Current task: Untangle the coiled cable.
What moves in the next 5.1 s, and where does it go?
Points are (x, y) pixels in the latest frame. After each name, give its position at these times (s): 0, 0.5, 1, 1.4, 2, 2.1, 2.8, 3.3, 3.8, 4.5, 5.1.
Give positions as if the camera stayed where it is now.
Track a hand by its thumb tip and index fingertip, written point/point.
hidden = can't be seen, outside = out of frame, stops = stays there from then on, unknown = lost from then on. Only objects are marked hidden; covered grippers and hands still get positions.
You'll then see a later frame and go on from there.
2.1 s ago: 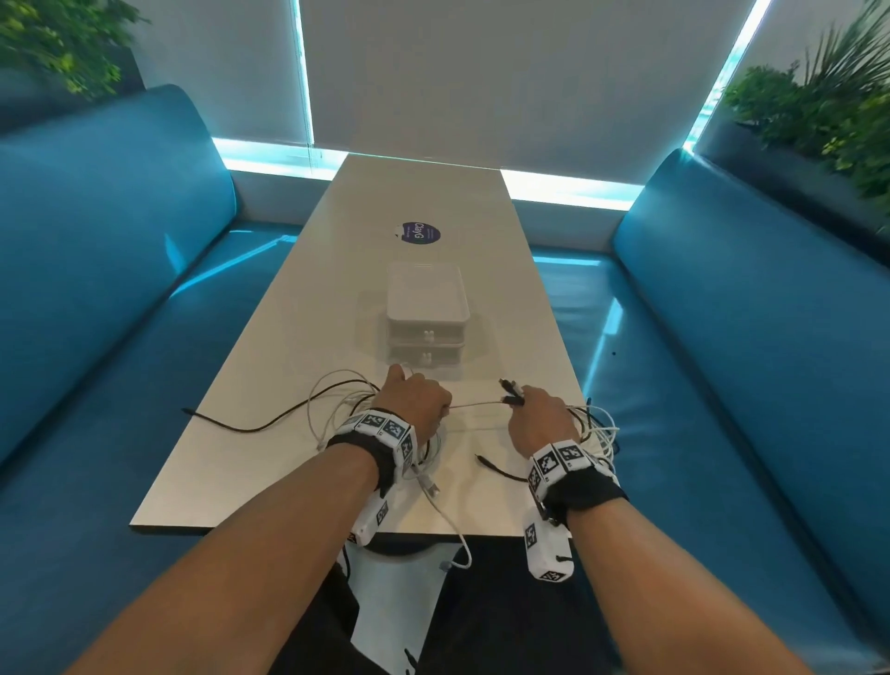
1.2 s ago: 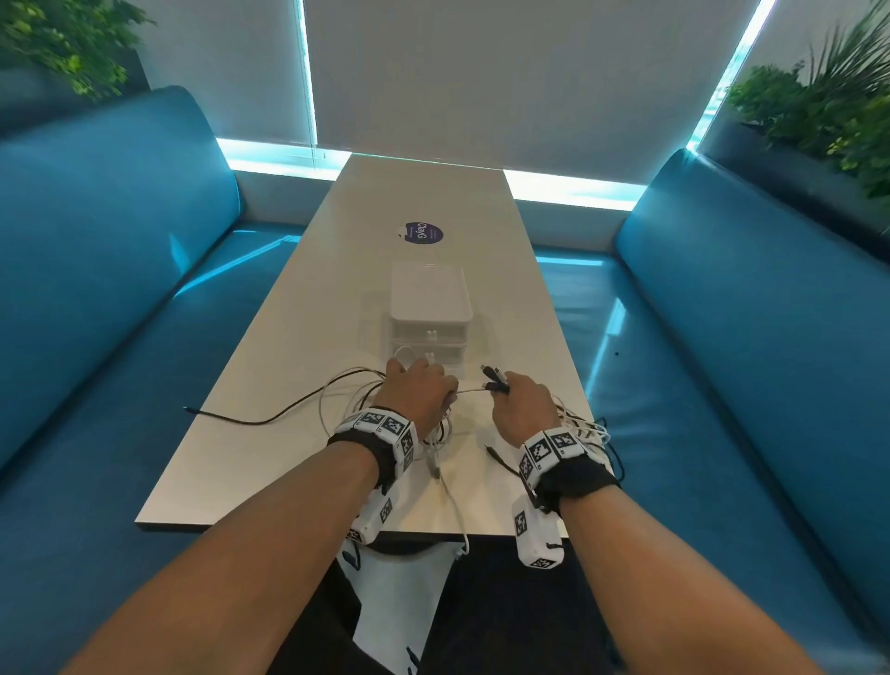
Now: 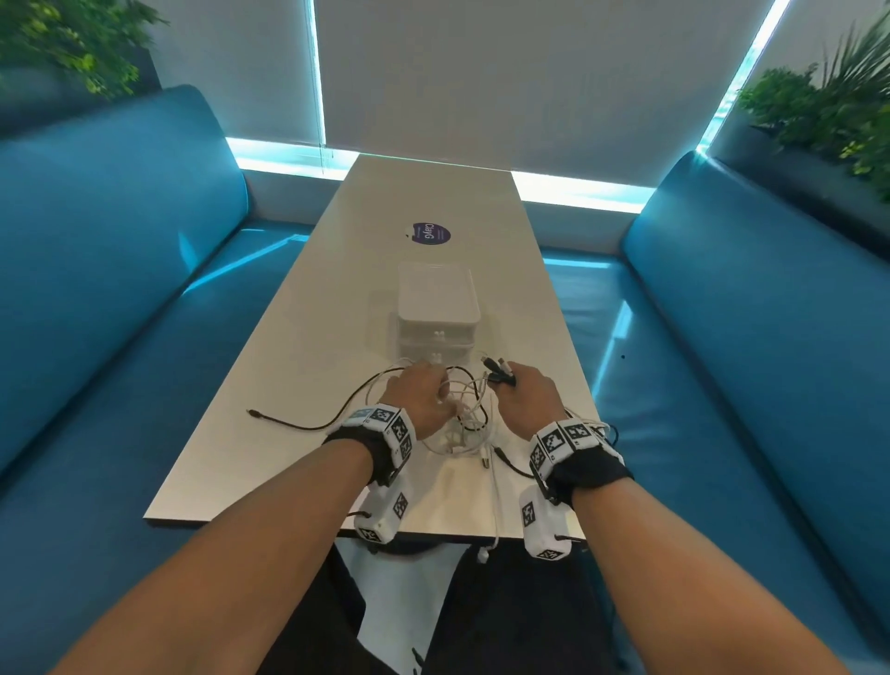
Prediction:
bundle of black and white cables: (570, 420) (528, 372) (515, 391) (587, 416) (575, 427) (574, 427) (593, 434) (575, 432) (571, 435) (567, 441) (562, 436)
black cable: (366, 383) (372, 359) (350, 375) (344, 369) (349, 374) (356, 374) (322, 367) (315, 371) (337, 367) (363, 387) (390, 392)
tangled white cables: (456, 415) (447, 408) (429, 397) (392, 396) (400, 396) (399, 398) (406, 409) (401, 423) (413, 427) (401, 424) (401, 424)
left hand: (459, 402)/(444, 396) (424, 396)/(405, 390) (480, 405)/(481, 387) (436, 405)/(436, 405) (460, 416)/(456, 414) (456, 412)/(457, 414) (419, 382)/(431, 364) (406, 391)/(422, 385) (405, 441)/(430, 415) (284, 387)/(275, 386) (344, 345)/(343, 320)
right hand: (494, 379)/(495, 386) (516, 377)/(514, 381) (502, 395)/(503, 405) (537, 403)/(535, 406) (482, 410)/(480, 416) (480, 414)/(480, 418) (514, 414)/(513, 417) (489, 426)/(489, 437) (466, 425)/(476, 437) (464, 426)/(472, 440) (469, 419)/(468, 435)

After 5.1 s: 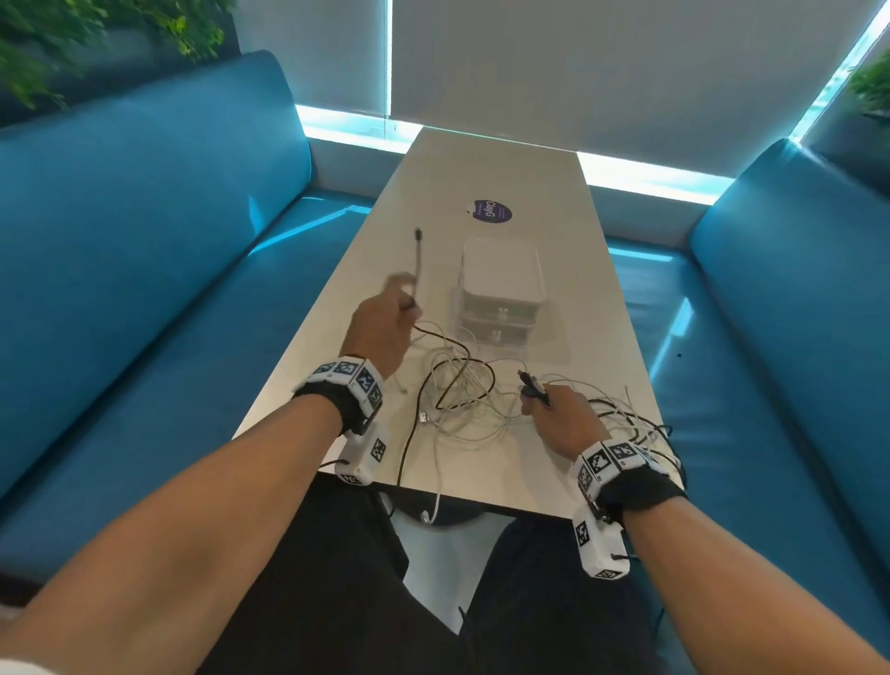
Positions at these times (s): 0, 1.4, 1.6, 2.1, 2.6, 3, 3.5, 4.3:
bundle of black and white cables: (624, 425) (650, 426) (642, 412) (638, 416) (654, 413) (633, 410) (643, 412) (648, 415)
black cable: (453, 362) (443, 355) (437, 352) (421, 351) (396, 349) (398, 351) (512, 391) (515, 388)
tangled white cables: (459, 398) (460, 375) (459, 374) (438, 366) (409, 370) (411, 372) (428, 371) (426, 388)
left hand: (413, 312)/(414, 287) (503, 402)/(507, 405) (486, 396)/(488, 401) (517, 381)/(517, 387) (482, 382)/(480, 389) (491, 391)/(489, 398) (473, 395)/(473, 401) (467, 380)/(462, 390)
right hand: (528, 398)/(526, 413) (521, 363)/(520, 381) (544, 385)/(546, 390) (538, 381)/(530, 393) (580, 393)/(577, 395) (542, 376)/(536, 366) (556, 391)/(555, 392) (567, 389)/(567, 392)

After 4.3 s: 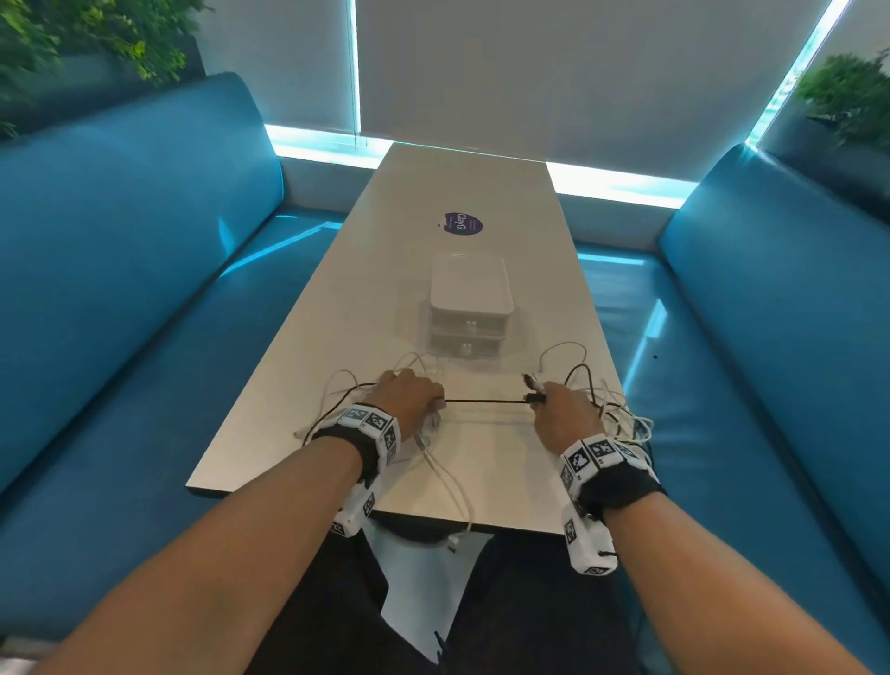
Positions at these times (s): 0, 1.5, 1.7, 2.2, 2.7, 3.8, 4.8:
bundle of black and white cables: (617, 422) (603, 422) (625, 426) (603, 425) (602, 429) (635, 426) (604, 433)
black cable: (487, 401) (483, 410) (496, 403) (555, 388) (548, 381) (543, 400) (542, 379)
tangled white cables: (396, 406) (389, 397) (379, 392) (380, 394) (379, 394) (397, 404) (423, 413)
left hand: (438, 396)/(434, 406) (462, 403)/(457, 411) (443, 399)/(442, 406) (461, 405)/(455, 415) (459, 405)/(461, 415) (451, 402)/(463, 394) (455, 445)/(441, 385)
right hand: (537, 399)/(538, 402) (511, 419)/(506, 415) (546, 414)/(542, 414) (508, 415)/(505, 414) (500, 421)/(491, 410) (566, 419)/(564, 418) (499, 432)/(502, 434)

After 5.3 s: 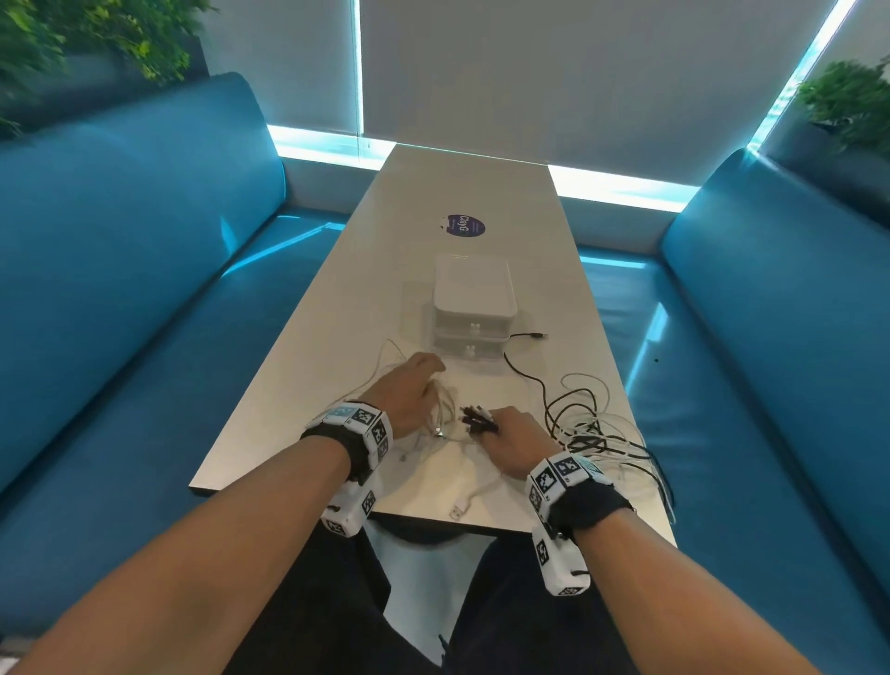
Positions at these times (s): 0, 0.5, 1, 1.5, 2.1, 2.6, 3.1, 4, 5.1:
bundle of black and white cables: (601, 440) (598, 444) (599, 444) (604, 443) (612, 435) (610, 435) (608, 433) (611, 434) (626, 435)
black cable: (540, 384) (538, 385) (540, 386) (540, 386) (516, 360) (534, 377) (537, 382) (536, 383) (543, 378)
tangled white cables: (434, 412) (413, 412) (419, 416) (449, 415) (414, 396) (422, 393) (418, 399) (399, 391) (423, 415)
left hand: (432, 384)/(442, 366) (374, 382)/(388, 373) (421, 397)/(416, 404) (452, 352)/(440, 376) (493, 405)/(492, 409) (470, 421)/(457, 436) (497, 450)/(491, 457) (493, 416)/(483, 424) (462, 408)/(450, 420)
right hand: (476, 429)/(481, 437) (476, 427)/(483, 431) (481, 425)/(487, 429) (504, 409)/(508, 421) (507, 383)/(502, 406) (521, 403)/(526, 408) (496, 398)/(493, 415) (500, 418)/(501, 432) (541, 408)/(542, 410)

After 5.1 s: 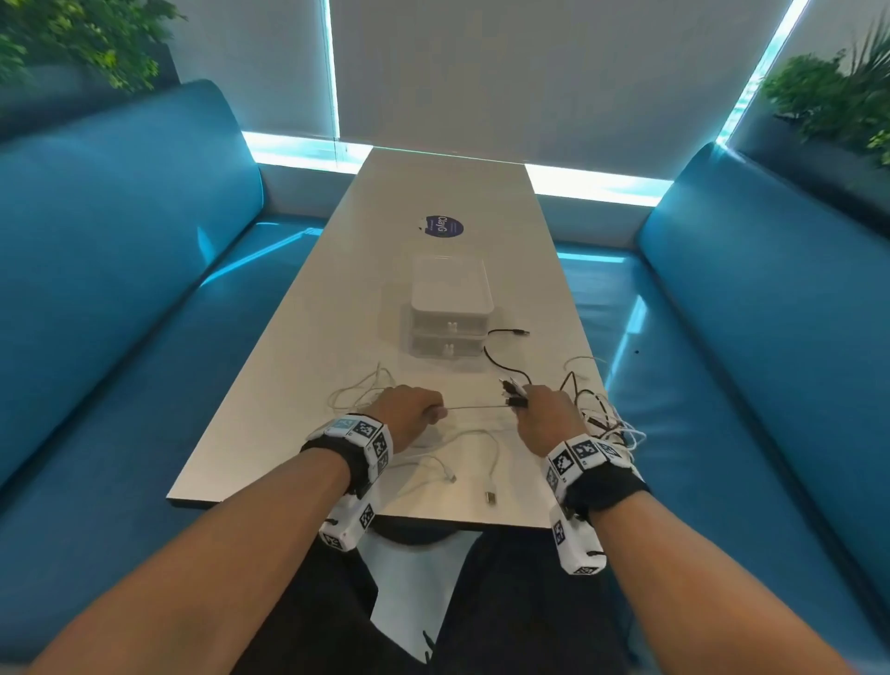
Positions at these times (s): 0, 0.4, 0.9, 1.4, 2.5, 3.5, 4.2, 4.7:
bundle of black and white cables: (602, 425) (583, 420) (585, 418) (603, 409) (593, 412) (578, 419) (573, 413) (588, 406)
black cable: (520, 373) (518, 376) (523, 367) (526, 363) (515, 361) (525, 372) (526, 371) (505, 350)
tangled white cables: (403, 415) (435, 437) (449, 443) (449, 435) (438, 427) (451, 447) (454, 439) (445, 409)
left hand: (441, 406)/(430, 418) (465, 409)/(457, 421) (455, 403)/(441, 417) (417, 395)/(425, 407) (406, 405)/(396, 417) (456, 402)/(443, 414) (463, 398)/(454, 411) (428, 402)/(442, 378)
right hand: (519, 402)/(520, 405) (480, 409)/(480, 413) (490, 394)/(489, 396) (525, 395)/(524, 395) (516, 395)/(529, 391) (469, 405)/(471, 415) (480, 399)/(477, 406) (511, 383)/(510, 384)

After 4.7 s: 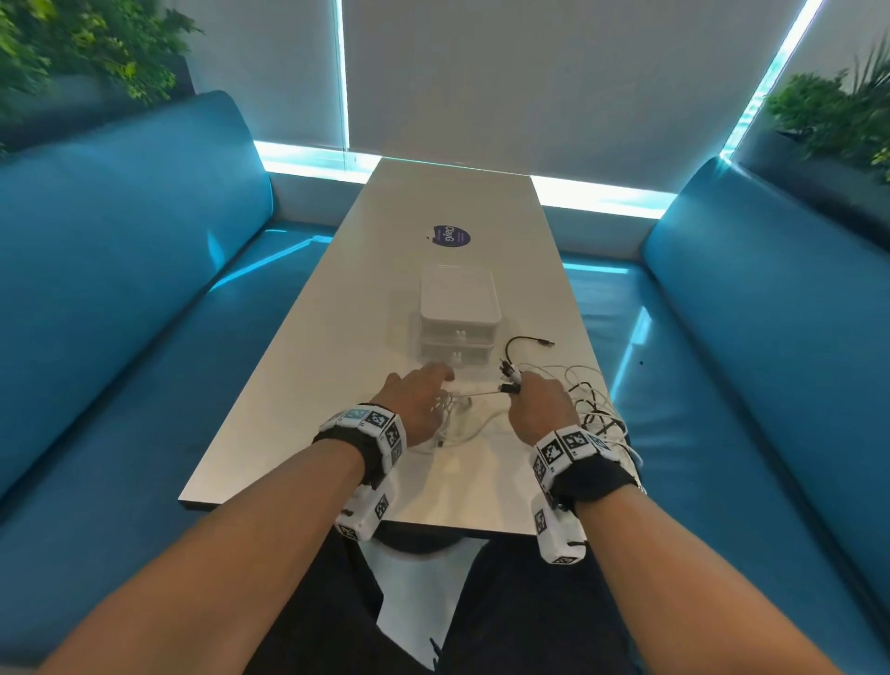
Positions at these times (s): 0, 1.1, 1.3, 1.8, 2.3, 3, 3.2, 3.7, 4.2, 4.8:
black cable: (513, 359) (530, 376) stops
tangled white cables: (453, 416) (451, 426) (453, 420) (463, 430) (456, 435) (447, 427) (452, 423) (444, 425) (457, 420) (455, 414)
left hand: (436, 409)/(450, 386) (432, 394)/(402, 406) (417, 385)/(401, 408) (446, 405)/(445, 403) (441, 418)/(428, 410) (433, 397)/(436, 394) (439, 405)/(433, 391) (439, 394)/(443, 389) (455, 403)/(453, 400) (424, 383)/(434, 394)
right hand: (518, 391)/(518, 392) (514, 406)/(512, 410) (522, 407)/(520, 409) (509, 408)/(513, 410) (511, 409)/(512, 411) (528, 411)/(526, 414) (523, 406)/(521, 408) (517, 395)/(518, 399) (476, 402)/(485, 411) (492, 393)/(497, 402)

